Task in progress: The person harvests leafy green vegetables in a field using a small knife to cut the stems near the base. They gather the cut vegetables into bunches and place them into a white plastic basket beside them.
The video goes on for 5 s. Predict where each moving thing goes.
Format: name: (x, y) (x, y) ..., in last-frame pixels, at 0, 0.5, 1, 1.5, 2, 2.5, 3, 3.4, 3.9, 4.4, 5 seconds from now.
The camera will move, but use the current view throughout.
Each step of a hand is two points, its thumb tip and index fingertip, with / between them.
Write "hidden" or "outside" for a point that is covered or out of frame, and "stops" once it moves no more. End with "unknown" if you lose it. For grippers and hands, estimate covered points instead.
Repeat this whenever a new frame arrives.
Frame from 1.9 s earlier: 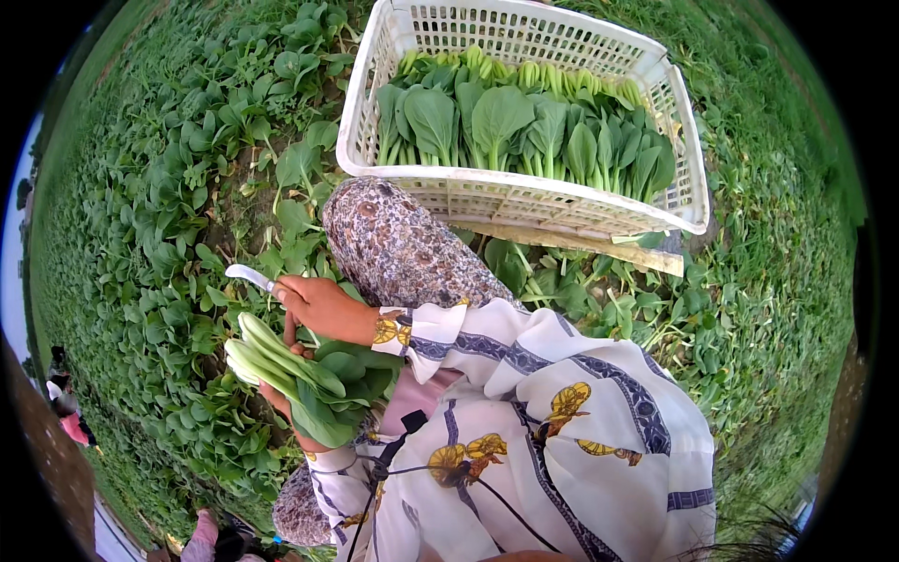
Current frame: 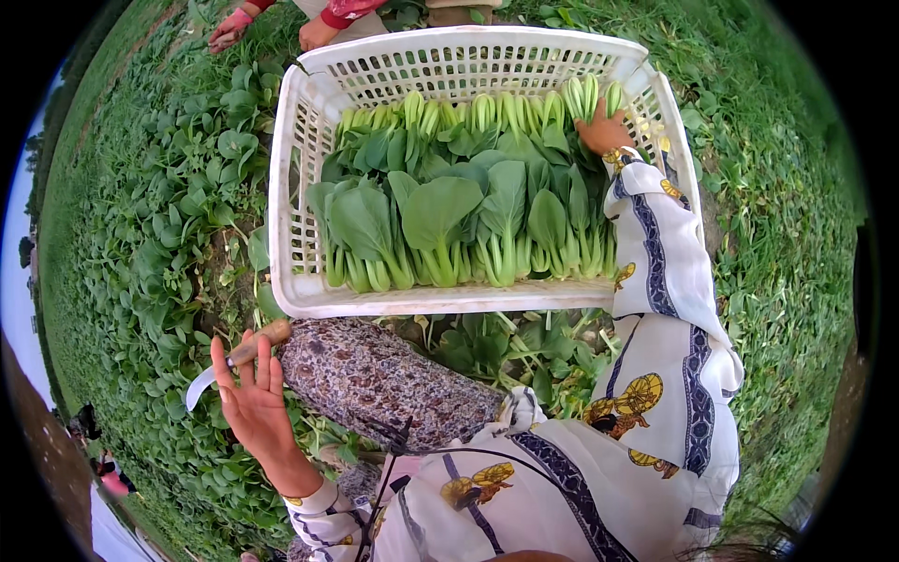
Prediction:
small curved knife with wooden handle: (230, 361) (243, 357) (249, 369) (249, 380) (232, 415) (241, 429) (270, 440) (273, 429) (275, 444) (279, 445) (253, 429)
bunch of bok choy: hidden hidden hidden hidden hidden hidden (246, 458) (244, 464) (259, 477) stops
left hand: (217, 387)/(216, 341) (224, 382)/(225, 339) (233, 396)/(234, 352) (237, 405)/(237, 360) (245, 427)/(223, 399) (280, 499)/(280, 491) (294, 465)/(289, 461) (274, 461)/(274, 461) (278, 470)/(277, 468) (277, 472)/(275, 468) (277, 467)/(270, 462)
right hand: (578, 117)/(602, 97) (569, 115)/(578, 91) (576, 97)/(585, 69) (581, 109)/(583, 82) (238, 393)/(230, 371) (244, 432)/(249, 421) (280, 441)/(270, 436) (281, 435)/(280, 428) (281, 448)/(275, 439) (284, 449)/(281, 443) (262, 441)/(267, 438)

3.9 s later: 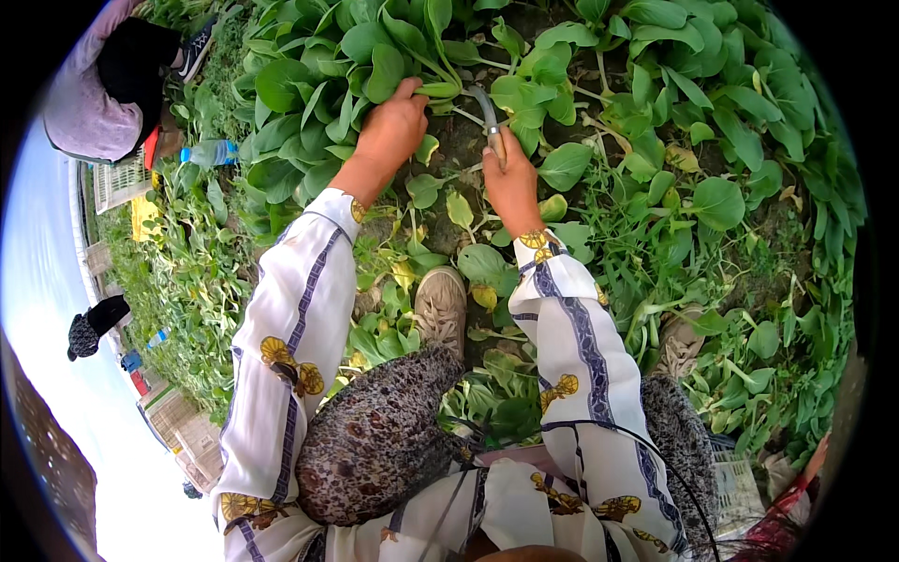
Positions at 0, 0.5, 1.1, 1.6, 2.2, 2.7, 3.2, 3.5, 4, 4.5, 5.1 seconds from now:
small curved knife with wooden handle: (493, 129) (483, 124) (575, 148) (573, 207) (468, 122) (444, 114) (449, 118) (499, 101) (528, 179) (517, 188) (480, 212)
bunch of bok choy: (400, 63) (401, 64) (463, 150) (497, 247) (438, 79) (374, 109) (376, 109) (419, 135) (480, 235) (479, 257) (419, 215)
left hand: (421, 113)/(423, 104) (416, 111)/(423, 100) (472, 191)/(489, 178) (485, 264)/(497, 253) (453, 88)/(451, 66) (379, 110)/(377, 84) (379, 107)/(379, 88) (429, 139)/(432, 116) (476, 241)/(500, 198) (479, 263)/(496, 216) (434, 228)/(428, 203)
right hand: (486, 149)/(500, 128) (476, 143)/(484, 125) (547, 173)/(540, 165) (550, 233)/(548, 227) (466, 148)/(467, 139) (442, 133)/(449, 123) (454, 137)/(457, 116) (487, 132)/(489, 133) (515, 211)/(530, 223) (509, 219)/(520, 230) (486, 237)/(497, 218)

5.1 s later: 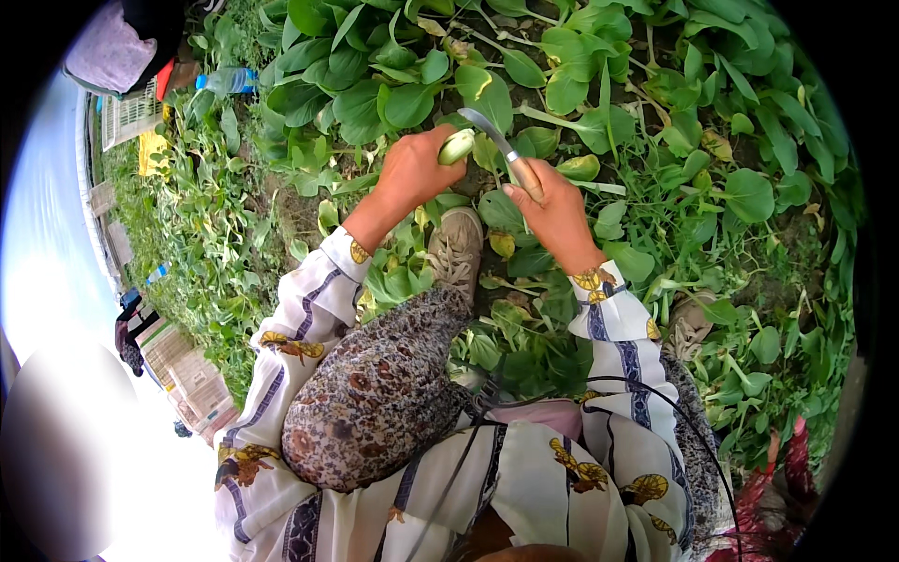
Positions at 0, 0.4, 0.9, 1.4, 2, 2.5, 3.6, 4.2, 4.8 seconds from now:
small curved knife with wooden handle: (511, 156) (473, 118) (500, 123) (502, 124) (492, 46) (475, 43) (527, 134) (471, 25) (448, 28)
bunch of bok choy: (449, 149) (384, 121) (408, 127) (458, 198) (442, 5) (413, 20) (463, 183) outside (373, 11)
left hand: (461, 166)/(457, 141) (424, 130)/(422, 99) (427, 140)/(422, 118) (481, 182)/(485, 167) (441, 19)/outside (422, 28)/(408, 13) (499, 171)/(494, 151) (437, 7)/outside (393, 17)/(375, 9)
right hand: (515, 182)/(527, 165) (471, 138)/(484, 115) (492, 144)/(499, 124) (482, 155)/(484, 164) (489, 66)/(496, 55) (469, 59)/(479, 41) (509, 166)/(513, 171) (476, 46)/(479, 30) (448, 44)/(453, 29)

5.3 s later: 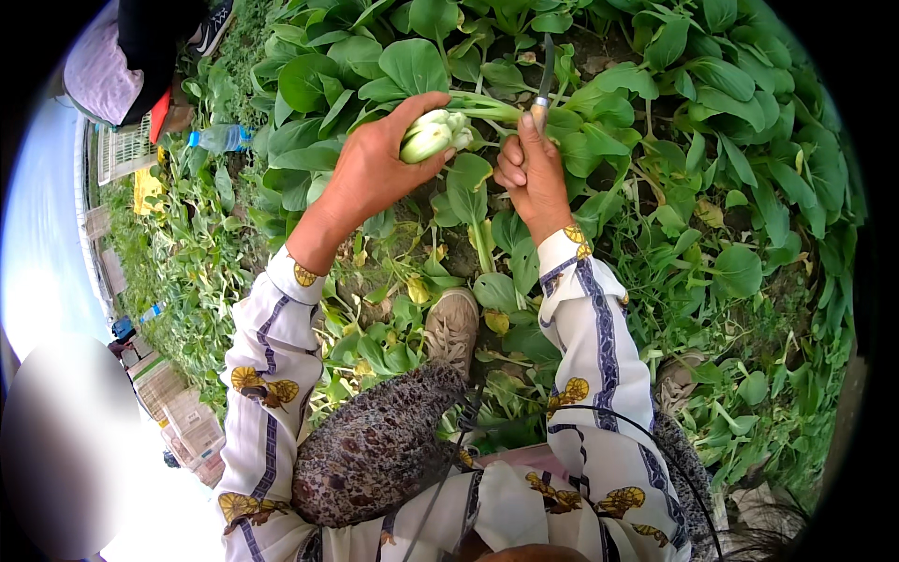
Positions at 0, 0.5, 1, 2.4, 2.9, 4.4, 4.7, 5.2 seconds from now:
small curved knife with wooden handle: (541, 101) (475, 201) (460, 132) (611, 168) (563, 264) (590, 307) (553, 303) (572, 304)
bunch of bok choy: (426, 138) (442, 286) (403, 150) (442, 263) (471, 331) (501, 359) (502, 349) (497, 356)
left hand: (447, 153)/(443, 99) (468, 238)/(481, 239) (436, 146)/(411, 81) (470, 252)/(479, 186) (511, 283)/(534, 295) (523, 347)/(549, 313) (520, 328)/(536, 296) (514, 351)/(538, 311)
right hand: (516, 122)/(505, 122) (477, 239)/(478, 238) (461, 157)/(465, 138) (574, 186)/(566, 181) (536, 299)/(532, 291) (551, 340)/(559, 321) (534, 338)/(545, 326) (551, 337)/(549, 328)

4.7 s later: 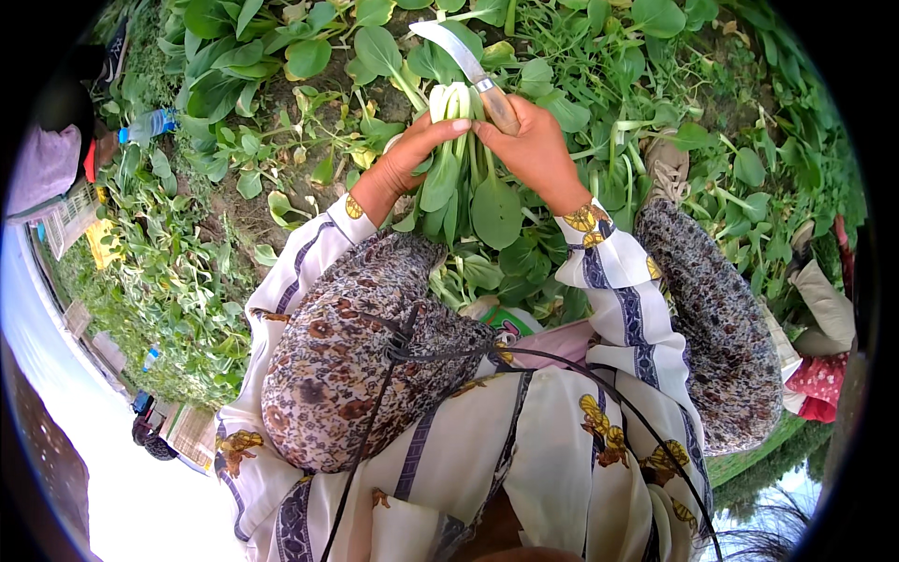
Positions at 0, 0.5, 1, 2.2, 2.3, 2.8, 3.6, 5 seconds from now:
small curved knife with wooden handle: (483, 84) (504, 82) (439, 93) (314, 67) (310, 68) (347, 37) (428, 55) (447, 93)
bunch of bok choy: (457, 157) (455, 169) (328, 132) (273, 137) (273, 137) (293, 164) (406, 140) (419, 170)
left hand: (461, 120)/(472, 105) (468, 153)/(482, 121) (350, 103)/(350, 83) (290, 120)/(249, 99) (290, 120)/(249, 99) (303, 149)/(295, 104) (391, 102)/(398, 97) (439, 146)/(449, 126)
right hand: (480, 122)/(489, 115) (498, 119)/(495, 119) (448, 113)/(451, 104) (322, 81)/(315, 61) (319, 81)/(313, 61) (350, 67)/(350, 65) (433, 86)/(444, 96) (468, 120)/(462, 118)

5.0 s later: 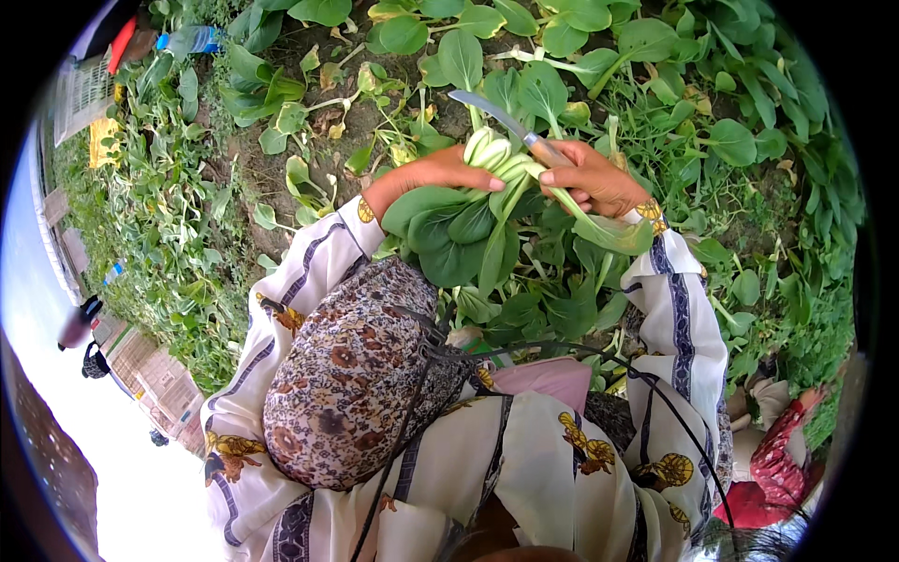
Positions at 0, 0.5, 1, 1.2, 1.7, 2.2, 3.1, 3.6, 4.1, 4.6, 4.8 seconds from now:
small curved knife with wooden handle: (530, 139) (473, 108) (422, 40) (388, 9) (396, 10) (390, 5) (586, 22) (471, 80) (410, 95) (345, 102) (342, 102)
bunch of bok choy: (471, 200) (365, 104) (329, 45) (325, 46) (316, 57) (314, 56) (421, 175) (440, 179) (323, 131) (294, 158) (294, 160)
left hand: (499, 185)/(509, 163) (382, 78)/(381, 39) (345, 37)/outside (346, 40)/outside (341, 43)/(301, 5) (338, 42)/(301, 10) (422, 118)/(422, 103) (460, 150)/(452, 126) (314, 101)/(319, 59) (297, 141)/(268, 113) (298, 141)/(268, 113)
right hand: (541, 176)/(531, 167) (481, 129)/(481, 117) (431, 66)/(439, 40) (398, 27)/(405, 1) (399, 27)/(402, 0) (395, 22)/(398, 3) (577, 44)/(557, 56) (462, 114)/(477, 130) (422, 112)/(421, 98) (350, 118)/(354, 103) (348, 117)/(351, 97)

